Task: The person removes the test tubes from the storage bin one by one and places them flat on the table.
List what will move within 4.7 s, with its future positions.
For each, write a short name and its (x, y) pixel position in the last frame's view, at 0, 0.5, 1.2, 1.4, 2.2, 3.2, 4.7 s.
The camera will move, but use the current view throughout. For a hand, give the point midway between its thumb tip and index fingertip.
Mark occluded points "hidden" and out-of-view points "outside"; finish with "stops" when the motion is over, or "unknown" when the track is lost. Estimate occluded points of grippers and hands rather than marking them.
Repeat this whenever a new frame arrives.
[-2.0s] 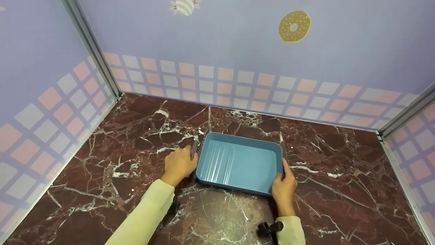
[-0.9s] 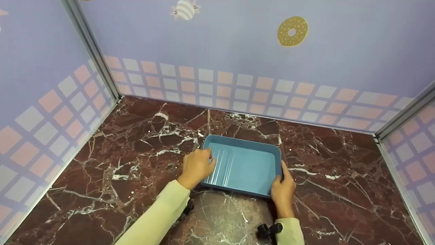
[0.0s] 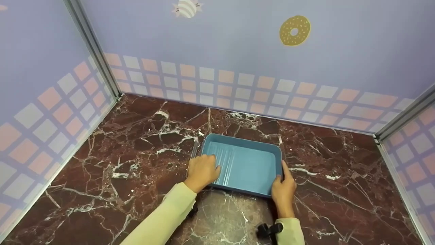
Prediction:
clear glass test tube: (222, 165) (221, 164) (220, 164) (219, 163) (219, 157) (200, 145) (195, 150)
left hand: (213, 164) (215, 167) (213, 166) (212, 166) (214, 163) (195, 154) (191, 157)

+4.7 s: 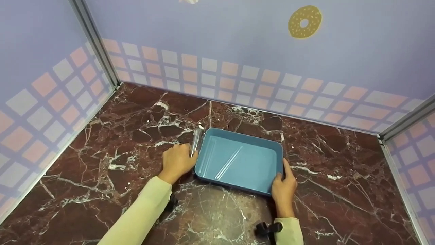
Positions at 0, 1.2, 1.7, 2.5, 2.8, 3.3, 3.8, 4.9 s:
left hand: (191, 152) (190, 149) (185, 147) (184, 148) (186, 146) (195, 142) (204, 142) (207, 150)

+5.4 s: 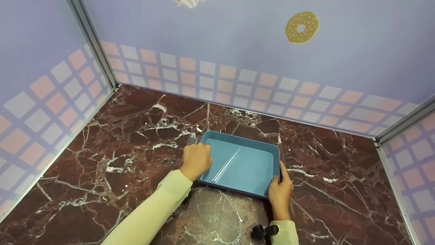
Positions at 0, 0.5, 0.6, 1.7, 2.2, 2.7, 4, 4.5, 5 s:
clear glass test tube: (207, 159) (207, 158) (207, 158) (207, 158) (208, 157) (207, 157) (204, 141) (195, 142) (190, 144)
left hand: (205, 153) (205, 152) (205, 152) (206, 153) (207, 155) (205, 156) (203, 135) (197, 132) (192, 133)

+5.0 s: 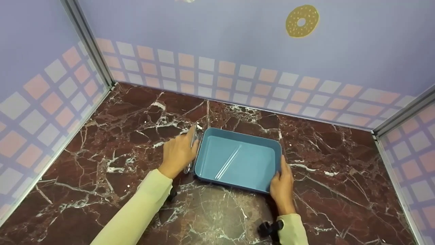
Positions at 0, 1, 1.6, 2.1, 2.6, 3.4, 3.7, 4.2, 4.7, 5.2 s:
clear glass test tube: (192, 142) (186, 149) stops
left hand: (194, 130) (187, 134) (184, 135) (183, 136) (183, 138) (187, 137) (190, 137) (195, 138) (199, 138) (203, 139)

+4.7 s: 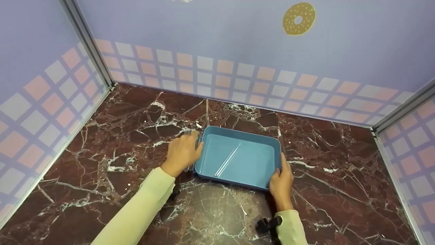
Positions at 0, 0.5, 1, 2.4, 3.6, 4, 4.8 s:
left hand: (198, 137) (202, 137) (205, 139) (208, 147) (208, 145) stops

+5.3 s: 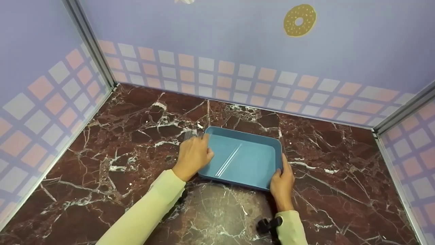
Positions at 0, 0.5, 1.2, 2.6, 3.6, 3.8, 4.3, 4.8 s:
clear glass test tube: (205, 143) (201, 142) (200, 142) (189, 146) (184, 148) stops
left hand: (204, 141) (199, 143) (194, 142) (186, 140) (180, 138) stops

